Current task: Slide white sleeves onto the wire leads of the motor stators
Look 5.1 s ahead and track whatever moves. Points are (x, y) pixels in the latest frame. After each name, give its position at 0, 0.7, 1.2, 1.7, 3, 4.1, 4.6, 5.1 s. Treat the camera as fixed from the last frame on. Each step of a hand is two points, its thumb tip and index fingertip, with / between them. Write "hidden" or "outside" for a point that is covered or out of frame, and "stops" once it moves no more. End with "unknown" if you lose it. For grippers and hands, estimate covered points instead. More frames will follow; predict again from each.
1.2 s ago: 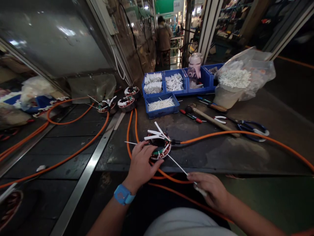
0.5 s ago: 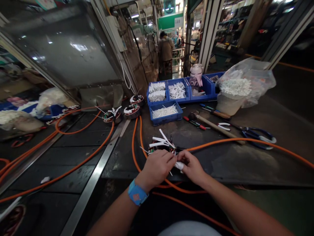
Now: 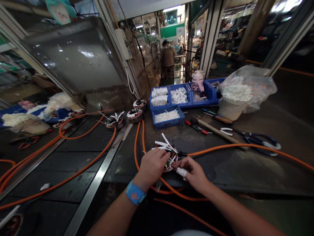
motor stator with orange cable: (166, 159) (163, 159) (162, 159) (164, 158) (161, 153) stops
white zip tie: (173, 161) (173, 159) (172, 159) (170, 158) hidden (147, 144) (144, 147) (146, 144)
left hand: (173, 162)/(174, 158) (174, 167)/(179, 167) (174, 167)/(171, 163) (155, 167)/(161, 157) (160, 167)/(158, 158) (162, 168)/(162, 164) (162, 167)/(162, 162) (164, 167)/(162, 162)
right hand: (177, 170)/(181, 167) (177, 172)/(180, 176) (163, 151)/(164, 157) (254, 148)/(256, 141) (168, 167)/(163, 144) (174, 152)/(171, 153) (174, 176)/(164, 168) (172, 160)/(166, 160)

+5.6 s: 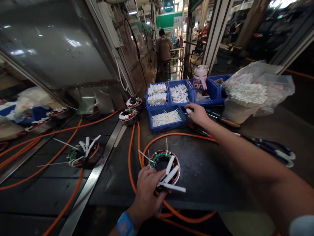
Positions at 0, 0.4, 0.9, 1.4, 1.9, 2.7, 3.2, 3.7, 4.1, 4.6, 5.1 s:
motor stator with orange cable: (164, 169) (163, 168) (164, 168) (166, 173) (165, 176) (168, 172) (166, 173) (165, 173) (166, 171) (163, 168) (163, 168)
white zip tie: (145, 156) (144, 157) (145, 156) (145, 163) (145, 165) (147, 160) (145, 161) (147, 154) (147, 152) (144, 158) (145, 159)
white insulating sleeve: hidden hidden (186, 131) (180, 203) (165, 190) (172, 187) (168, 188) (168, 180) (171, 175) stops
left hand: (165, 186)/(165, 173) (161, 186)/(164, 176) (166, 186)/(166, 175) (167, 190)/(167, 171) (166, 193)/(168, 172) (166, 186)/(166, 168) (162, 187)/(165, 168) (164, 185)/(167, 168) (169, 180)/(172, 171) (175, 183)/(169, 170) (175, 182)/(169, 170)
right hand: (189, 112)/(184, 110) (179, 101)/(178, 102) (190, 131)/(188, 125) (199, 220)/(189, 215) (175, 198)/(169, 189) (188, 194)/(181, 189) (181, 199)/(177, 193) (178, 179)/(175, 159) (178, 168)/(172, 167) (177, 171)/(175, 170) (177, 169)/(173, 167)

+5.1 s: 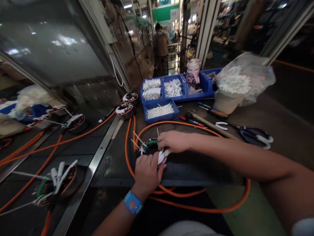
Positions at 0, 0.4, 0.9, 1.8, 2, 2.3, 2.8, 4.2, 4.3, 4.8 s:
white zip tie: hidden hidden hidden (179, 159) (180, 166) (178, 166) (174, 168) (171, 169) (169, 169) (165, 161)
left hand: (164, 163)/(159, 154) (163, 161)/(159, 152) (163, 161)/(159, 152) (160, 163)/(160, 151) (160, 163)/(161, 151) (160, 163)/(161, 151) (160, 163)/(161, 151) (160, 163)/(158, 146) (159, 163)/(157, 146) (160, 163)/(163, 155)
right hand: (166, 153)/(162, 151) (244, 86)/(248, 78) (241, 89)/(240, 88) (196, 160)/(193, 160) (197, 174)/(194, 172) (194, 173)/(191, 172) (189, 175)/(185, 175) (177, 182)/(170, 174) (176, 179)/(169, 175) (168, 168)/(169, 161)

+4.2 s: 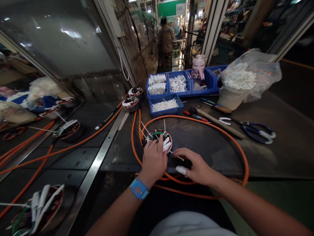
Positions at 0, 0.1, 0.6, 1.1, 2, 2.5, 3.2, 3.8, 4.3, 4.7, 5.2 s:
white zip tie: (143, 134) (144, 134) (144, 134) (144, 134) (144, 133) (146, 132) (145, 132) (145, 133) (141, 149) (141, 149) (141, 151)
white zip tie: (176, 156) (174, 156) (171, 149) (171, 149) (166, 138) (168, 127) (166, 126) (164, 127) (165, 129) stops
white zip tie: hidden hidden hidden hidden hidden hidden hidden hidden hidden (182, 161) (178, 166)
left hand: (165, 151)/(164, 136) (165, 151)/(163, 135) (165, 151)/(168, 144) (165, 150)/(168, 144) (171, 154)/(164, 153) (171, 153)/(165, 148) (168, 158)/(164, 148) (166, 151)/(168, 144) (163, 152)/(168, 142) stops
right hand: (181, 167)/(175, 159) (180, 165)/(174, 160) (173, 155)/(174, 149) (173, 156)/(175, 149) (166, 130)/(169, 132) (166, 149)/(166, 147) (179, 133)/(174, 129) (240, 92)/(239, 87) (243, 85)/(241, 82) (205, 185)/(196, 185) (198, 192)/(188, 191)

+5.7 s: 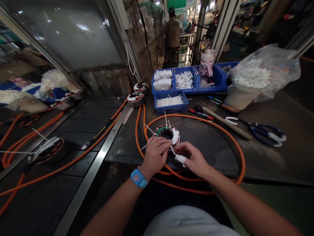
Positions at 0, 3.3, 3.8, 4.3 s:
white zip tie: (144, 147) (143, 146) (140, 142) (141, 138)
white zip tie: (173, 151) hidden (166, 137) (167, 139)
left hand: (167, 148)/(174, 144) (176, 155)/(167, 149) (172, 154)/(164, 152) (170, 151)/(172, 141)
right hand: (176, 158)/(176, 151) (166, 140)/(168, 144) unknown

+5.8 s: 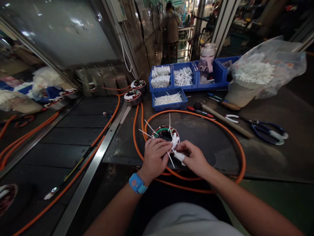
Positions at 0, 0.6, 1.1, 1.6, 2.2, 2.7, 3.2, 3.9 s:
white zip tie: (171, 160) (171, 160) (171, 160) (170, 159) (170, 159) (164, 139) (164, 137) hidden
white zip tie: (173, 150) (173, 150) (174, 151) (171, 149) (164, 144) (159, 140) (159, 142) hidden
blue-handled scissors: (264, 130) (264, 130) (264, 130) (264, 130) (264, 130) (256, 126) (227, 134) (187, 144)
left hand: (169, 151)/(174, 146) (169, 151)/(174, 147) (168, 151)/(174, 147) (168, 151)/(171, 145) (169, 150)/(170, 151) (162, 156)/(159, 152) (167, 148)/(167, 144) (162, 141)/(164, 142)
right hand: (175, 155)/(177, 151) (175, 157)/(178, 151) (174, 156)/(177, 152) (171, 149)/(176, 151) (164, 141)/(169, 143) (251, 123)/(247, 117) unknown

